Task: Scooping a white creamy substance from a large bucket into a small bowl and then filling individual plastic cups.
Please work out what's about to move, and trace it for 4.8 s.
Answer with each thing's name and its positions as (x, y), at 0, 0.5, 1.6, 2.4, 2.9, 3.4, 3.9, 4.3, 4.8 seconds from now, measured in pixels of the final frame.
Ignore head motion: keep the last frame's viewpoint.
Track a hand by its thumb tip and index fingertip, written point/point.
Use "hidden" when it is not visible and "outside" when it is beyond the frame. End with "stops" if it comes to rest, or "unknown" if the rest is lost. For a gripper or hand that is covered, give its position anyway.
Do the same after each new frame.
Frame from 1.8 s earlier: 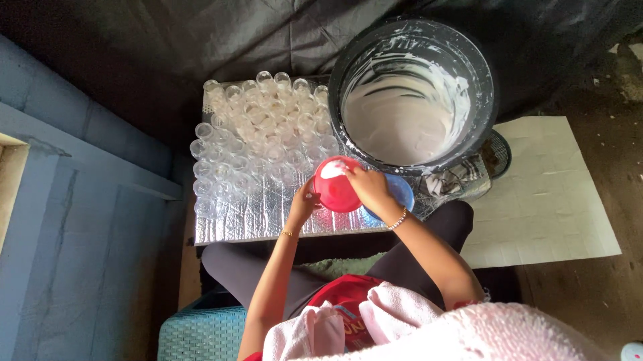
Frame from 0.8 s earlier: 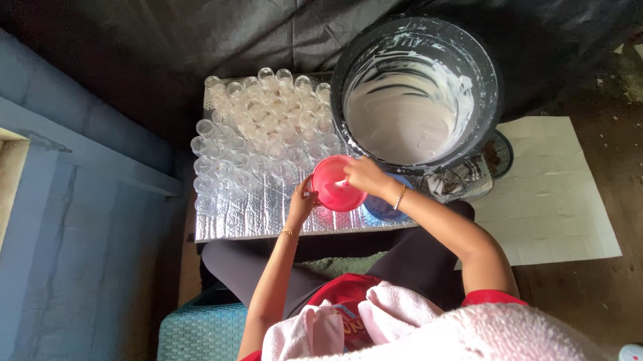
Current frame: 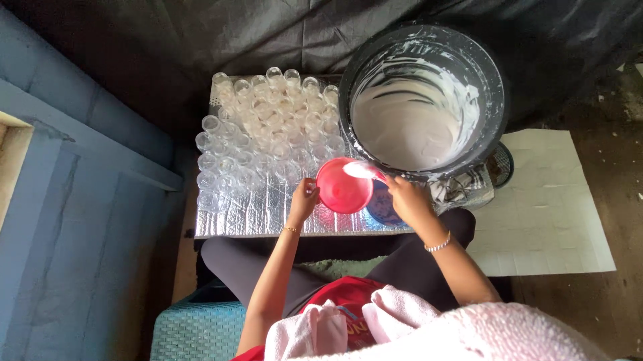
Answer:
small cream-coated spatula: (369, 172) (355, 190) (355, 183) (352, 198) (358, 182) (350, 175) (347, 180) (351, 181) (341, 174)
left hand: (320, 188)/(317, 181) (340, 209)/(331, 207) (343, 211)/(333, 211) (346, 214)/(337, 214) (340, 212)/(331, 209) (320, 203)/(315, 188) (319, 190)/(322, 177) (319, 194)/(306, 180) (326, 202)/(315, 183)
right hand: (392, 191)/(385, 179) (368, 208)/(367, 203) (364, 201)/(365, 200) (363, 212)/(361, 209) (364, 189)/(365, 203) (367, 190)/(358, 179) (356, 186)/(353, 185) (365, 186)/(360, 185) (355, 178)/(353, 179)

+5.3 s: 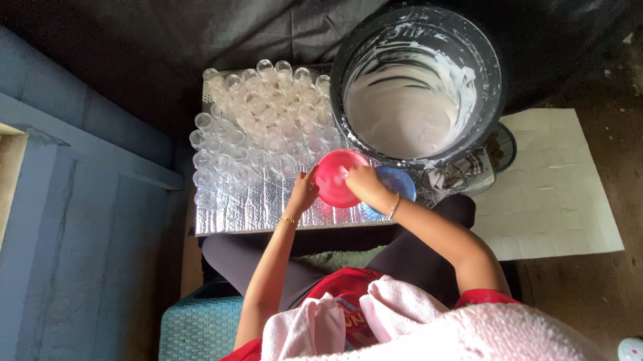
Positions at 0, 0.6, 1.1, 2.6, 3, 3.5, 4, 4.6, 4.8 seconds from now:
left hand: (316, 187)/(318, 164) (314, 184)/(305, 168) (326, 196)/(313, 181) (323, 194)/(309, 175) (321, 189)/(320, 166) (315, 177)/(319, 159) stops

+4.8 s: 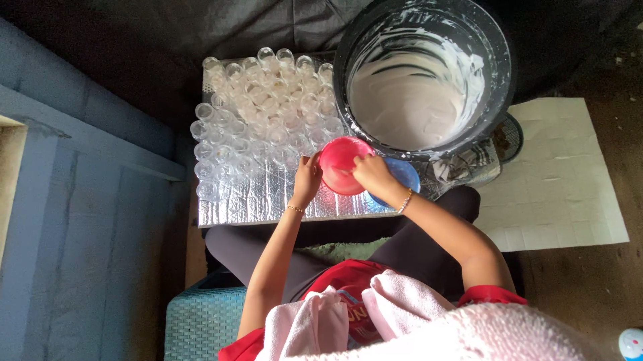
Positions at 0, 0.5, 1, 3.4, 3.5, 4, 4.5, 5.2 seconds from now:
small cream-coated spatula: (350, 171) (352, 170) (357, 162) (352, 172) (352, 172) (350, 171) (359, 152) (347, 167)
left hand: (319, 169)/(321, 151) (320, 166)/(319, 154) (324, 179)/(312, 162) outside (463, 358)/(469, 350) (370, 187)/(371, 182) (332, 192)/(325, 178) (332, 187)/(327, 184)
right hand: (355, 169)/(360, 174) (359, 167)/(366, 175) (366, 165)/(366, 170) (366, 179)/(365, 182) (366, 179)/(365, 183) (364, 174)/(360, 174) (374, 171)/(370, 158) (355, 173)/(355, 169)

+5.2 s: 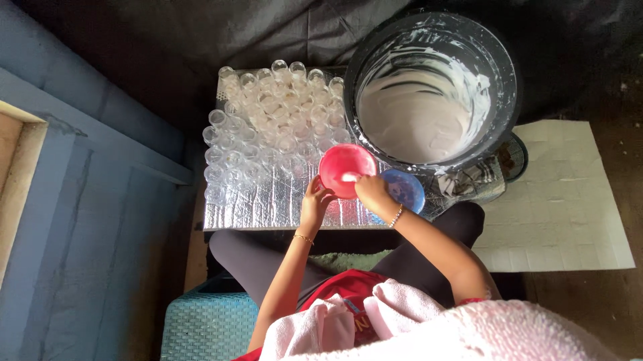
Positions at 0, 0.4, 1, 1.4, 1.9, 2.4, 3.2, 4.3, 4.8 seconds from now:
small cream-coated spatula: (354, 178) (347, 165) (351, 172) (349, 176) (351, 181) (357, 187) (355, 187) (354, 173) (355, 187)
left hand: (338, 196)/(334, 193) (335, 194)/(331, 191) (334, 192)/(331, 189) (337, 195)/(336, 193) (337, 195)/(338, 189) (336, 202)/(333, 193) (353, 206)/(346, 203) stops
right hand: (362, 183)/(361, 180) (357, 169)/(354, 172) (357, 169)/(361, 176) (350, 172)/(357, 178) (355, 168)/(363, 178) (360, 176)/(365, 182) (365, 195)/(365, 196) (364, 190)/(363, 183) (365, 198)/(362, 195)

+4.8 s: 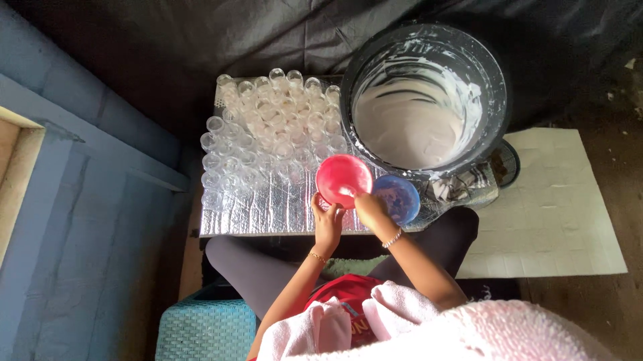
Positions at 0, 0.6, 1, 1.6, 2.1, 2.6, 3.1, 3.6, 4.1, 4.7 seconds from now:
small cream-coated spatula: (352, 193) (349, 172) (349, 176) (342, 181) (343, 190) (350, 184) (346, 182) (352, 182) (349, 190) (352, 170)
left hand: (345, 210)/(341, 208) (342, 211)/(339, 209) (334, 209)/(330, 206) (328, 200)/(326, 197) (328, 198)/(327, 194) (329, 198)/(327, 193) (331, 201)/(328, 197) (335, 204)/(331, 201) (341, 209)/(337, 207) (344, 210)/(340, 207)
right hand: (361, 203)/(358, 200) (362, 194)/(359, 185) (360, 185)/(358, 186) (345, 178)/(349, 182) (345, 183)/(353, 183) (354, 174)/(363, 179) (348, 172)/(363, 177) (360, 187)/(363, 192) (363, 197)/(363, 203) (363, 190)/(362, 183)

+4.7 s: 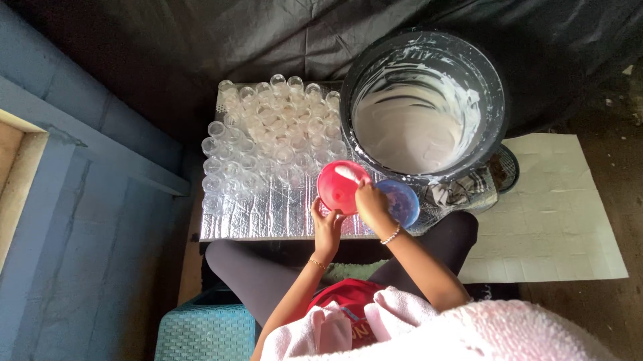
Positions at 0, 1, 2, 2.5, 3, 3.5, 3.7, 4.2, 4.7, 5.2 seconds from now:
small cream-coated spatula: (354, 176) (351, 187) (337, 174) (335, 183) (340, 187) (343, 189) (346, 193) (350, 201) (354, 196) (350, 196)
left hand: (345, 216)/(341, 214) (334, 210)/(329, 206) (327, 205)/(325, 201) (327, 204)/(325, 201) (325, 206)/(323, 202) (328, 205)/(326, 202) (332, 206)/(329, 203) (352, 221)/(345, 217) (322, 190)/(312, 175) (334, 210)/(315, 194)
right hand: (364, 196)/(363, 189) (361, 186)/(362, 192) (349, 178)/(351, 184) (341, 183)/(346, 191) (344, 186)/(350, 192) (345, 182)/(352, 190) (353, 186)/(364, 192) (360, 212)/(362, 214) (364, 201)/(363, 208) (361, 208)/(358, 203)

